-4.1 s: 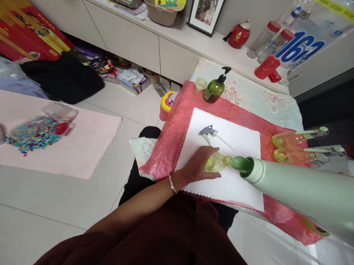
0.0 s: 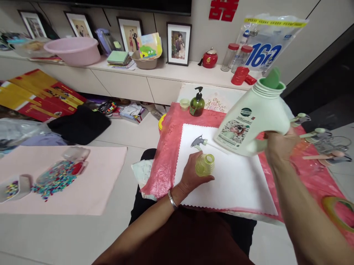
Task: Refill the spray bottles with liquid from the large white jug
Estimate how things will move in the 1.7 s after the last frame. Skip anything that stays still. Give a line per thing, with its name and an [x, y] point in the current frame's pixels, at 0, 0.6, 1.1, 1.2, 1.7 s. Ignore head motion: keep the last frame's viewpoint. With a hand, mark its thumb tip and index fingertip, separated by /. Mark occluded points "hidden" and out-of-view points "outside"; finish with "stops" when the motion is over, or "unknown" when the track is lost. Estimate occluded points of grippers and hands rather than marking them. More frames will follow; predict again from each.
large white detergent jug: [253, 119] [242, 123] stops
gray trigger spray head: [199, 142] [199, 142] [199, 142] [200, 142] [210, 134]
right hand: [265, 122]/[268, 127] [254, 138]/[262, 132] [213, 149]/[215, 148] [207, 146]/[209, 143] [210, 137]/[213, 134]

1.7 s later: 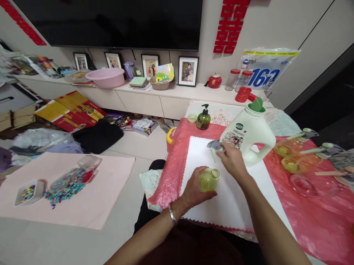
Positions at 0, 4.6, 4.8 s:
yellow translucent spray bottle: [208, 180] [200, 181] [208, 179]
gray trigger spray head: [216, 146] [206, 170] [218, 167]
left hand: [218, 195]/[206, 168] [202, 182]/[200, 169] [208, 184]/[204, 168]
right hand: [216, 149]/[218, 146] [207, 180]/[206, 170] [211, 179]/[212, 170]

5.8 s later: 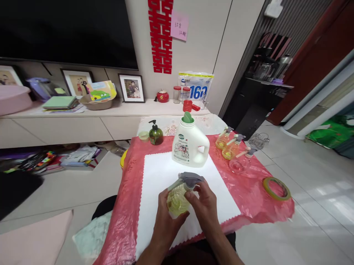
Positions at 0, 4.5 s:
dark green pump bottle: [155, 136] [167, 191]
black pump head: [153, 124] [164, 179]
left hand: [183, 209]/[170, 189] [168, 192]/[162, 178]
right hand: [186, 192]/[187, 185] [155, 183]/[163, 178]

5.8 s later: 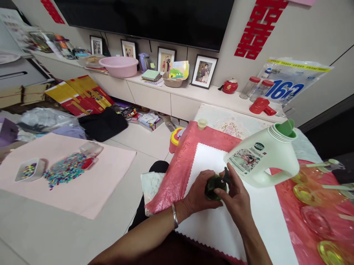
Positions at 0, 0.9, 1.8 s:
black pump head: [226, 177] [224, 152] [208, 161]
right hand: [217, 187]/[228, 166] [224, 156]/[223, 150] [274, 171]/[279, 165]

